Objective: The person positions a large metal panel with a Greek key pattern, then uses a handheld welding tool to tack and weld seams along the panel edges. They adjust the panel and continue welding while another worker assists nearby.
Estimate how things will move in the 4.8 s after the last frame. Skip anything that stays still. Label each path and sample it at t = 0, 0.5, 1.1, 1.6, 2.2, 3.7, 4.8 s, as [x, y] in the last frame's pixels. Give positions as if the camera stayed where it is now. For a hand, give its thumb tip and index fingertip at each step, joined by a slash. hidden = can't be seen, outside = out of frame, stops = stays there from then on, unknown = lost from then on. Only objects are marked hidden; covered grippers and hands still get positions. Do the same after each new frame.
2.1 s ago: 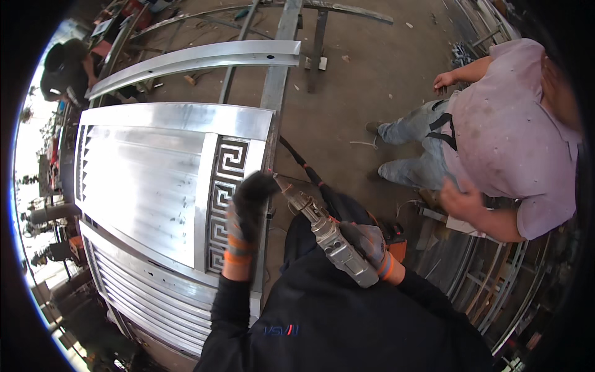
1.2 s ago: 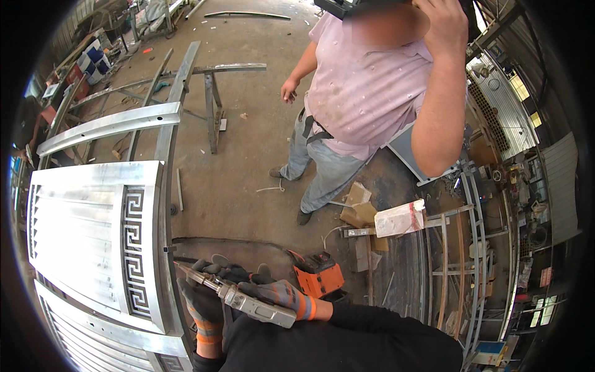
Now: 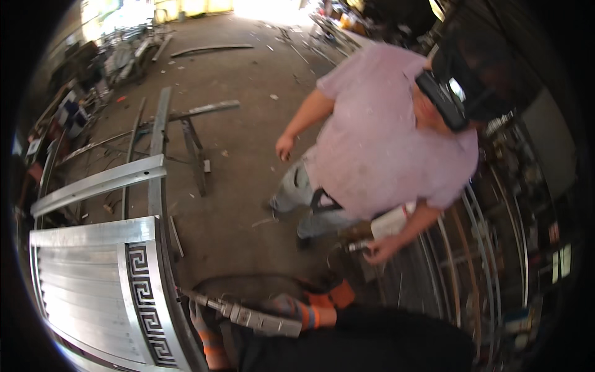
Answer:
silver handheld laser welding gun: [246, 316] [190, 292] [148, 292] [140, 256] [166, 162] [139, 153] [179, 183]
left hand: [206, 303]/[199, 292] [153, 264]/[149, 257] [184, 264]/[174, 255] [170, 252]/[162, 245] [146, 218]/[131, 223] [103, 226]/[94, 230] [160, 219]/[144, 217]
right hand: [271, 321]/[251, 304] [204, 302]/[191, 284] [160, 310]/[142, 277] [158, 267]/[143, 246] [169, 150]/[157, 165] [143, 161]/[134, 153] [182, 182]/[176, 186]

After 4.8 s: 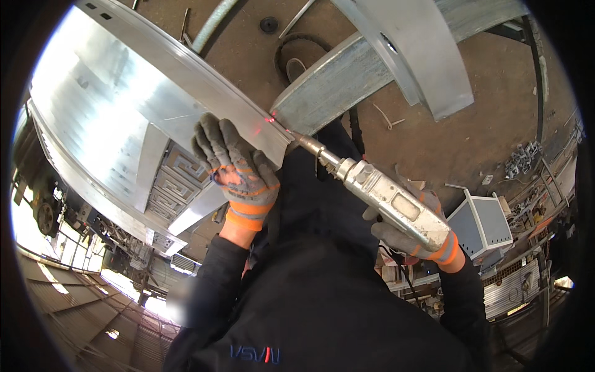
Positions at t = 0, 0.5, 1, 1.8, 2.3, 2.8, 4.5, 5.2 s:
silver handheld laser welding gun: [379, 193] [370, 190] [366, 190] [367, 191] [365, 192] [366, 193] [375, 206] outside
left hand: [261, 150]/[222, 117] [253, 152]/[223, 116] [257, 151]/[226, 115] [257, 151]/[227, 114] [251, 170]/[239, 149] [238, 172]/[226, 153] [258, 148]/[222, 116] [172, 56]/[139, 34]
right hand: [376, 232]/[368, 188] [369, 222]/[357, 167] [363, 222]/[355, 167] [376, 221]/[358, 174] [410, 181]/[356, 192] [413, 177]/[358, 194] [378, 234]/[374, 189] unknown

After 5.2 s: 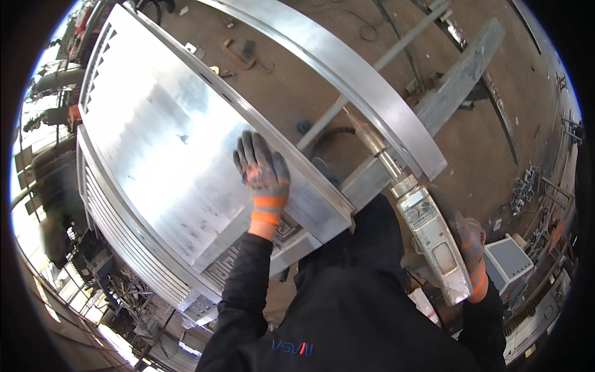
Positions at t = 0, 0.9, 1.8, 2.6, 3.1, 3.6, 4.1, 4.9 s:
silver handheld laser welding gun: [421, 219] [296, 95] [319, 125] [315, 129] [314, 123] stops
left hand: [276, 154]/[257, 133] [204, 93]/[193, 77] [266, 142]/[264, 132] [267, 136]/[263, 122] [241, 106]/[238, 100] stops
right hand: [400, 256]/[421, 196] [300, 122]/[292, 94] [324, 156]/[316, 125] [322, 154]/[313, 117] [325, 148]/[311, 118] [338, 129]/[313, 119] [324, 135]/[313, 111] [322, 140]/[314, 99]

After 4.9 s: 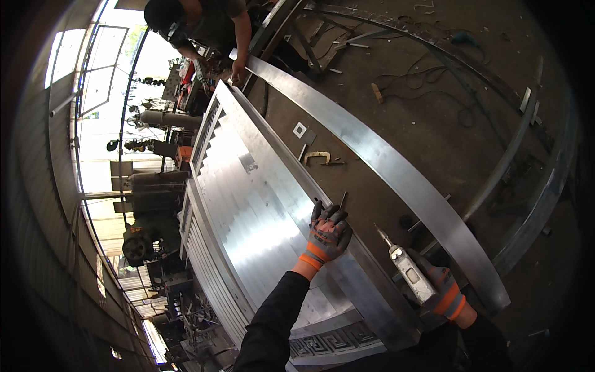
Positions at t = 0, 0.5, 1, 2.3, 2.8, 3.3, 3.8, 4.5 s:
left hand: [347, 231]/[347, 225] [346, 233]/[346, 225] [345, 237]/[345, 227] [343, 236]/[343, 223] [325, 224]/[318, 206] [310, 221]/[300, 207] stops
right hand: [410, 288]/[411, 249] [410, 287]/[410, 253] [408, 290]/[410, 263] [408, 299]/[412, 266] [412, 298]/[413, 268] [412, 285]/[415, 248] [411, 290]/[415, 248] [408, 291]/[412, 257]

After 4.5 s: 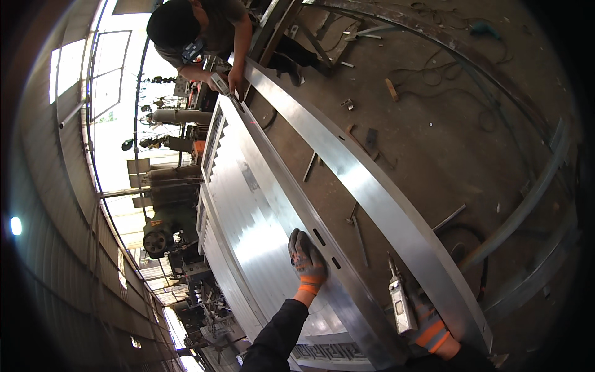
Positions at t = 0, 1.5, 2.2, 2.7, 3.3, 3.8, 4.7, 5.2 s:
silver handheld laser welding gun: [399, 300] [392, 269] stops
left hand: [311, 247]/[302, 233] [317, 235]/[306, 223] [316, 208]/[294, 195] [310, 210]/[296, 197] stops
right hand: [397, 322]/[407, 289] [393, 286]/[395, 255] [394, 288]/[391, 255] [389, 294]/[394, 255] [394, 293]/[395, 257] [389, 293]/[395, 259] [393, 293]/[395, 258] [394, 290]/[395, 258]

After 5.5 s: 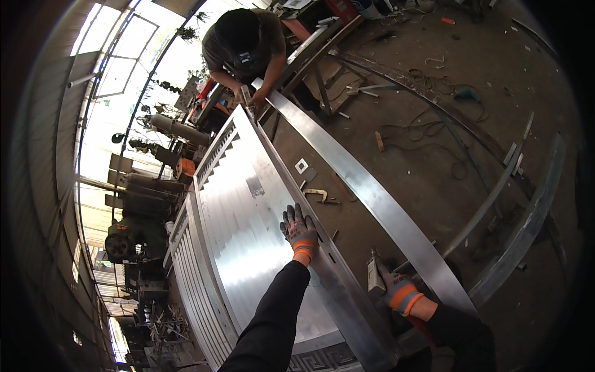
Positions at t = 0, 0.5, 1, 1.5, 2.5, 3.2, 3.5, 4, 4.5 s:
right hand: [378, 295]/[380, 262] [378, 295]/[379, 261] [377, 295]/[379, 263] [377, 296]/[378, 261] [378, 293]/[380, 261] [376, 293]/[379, 261] [376, 296]/[375, 263] [367, 294]/[369, 267] [374, 301]/[373, 271]

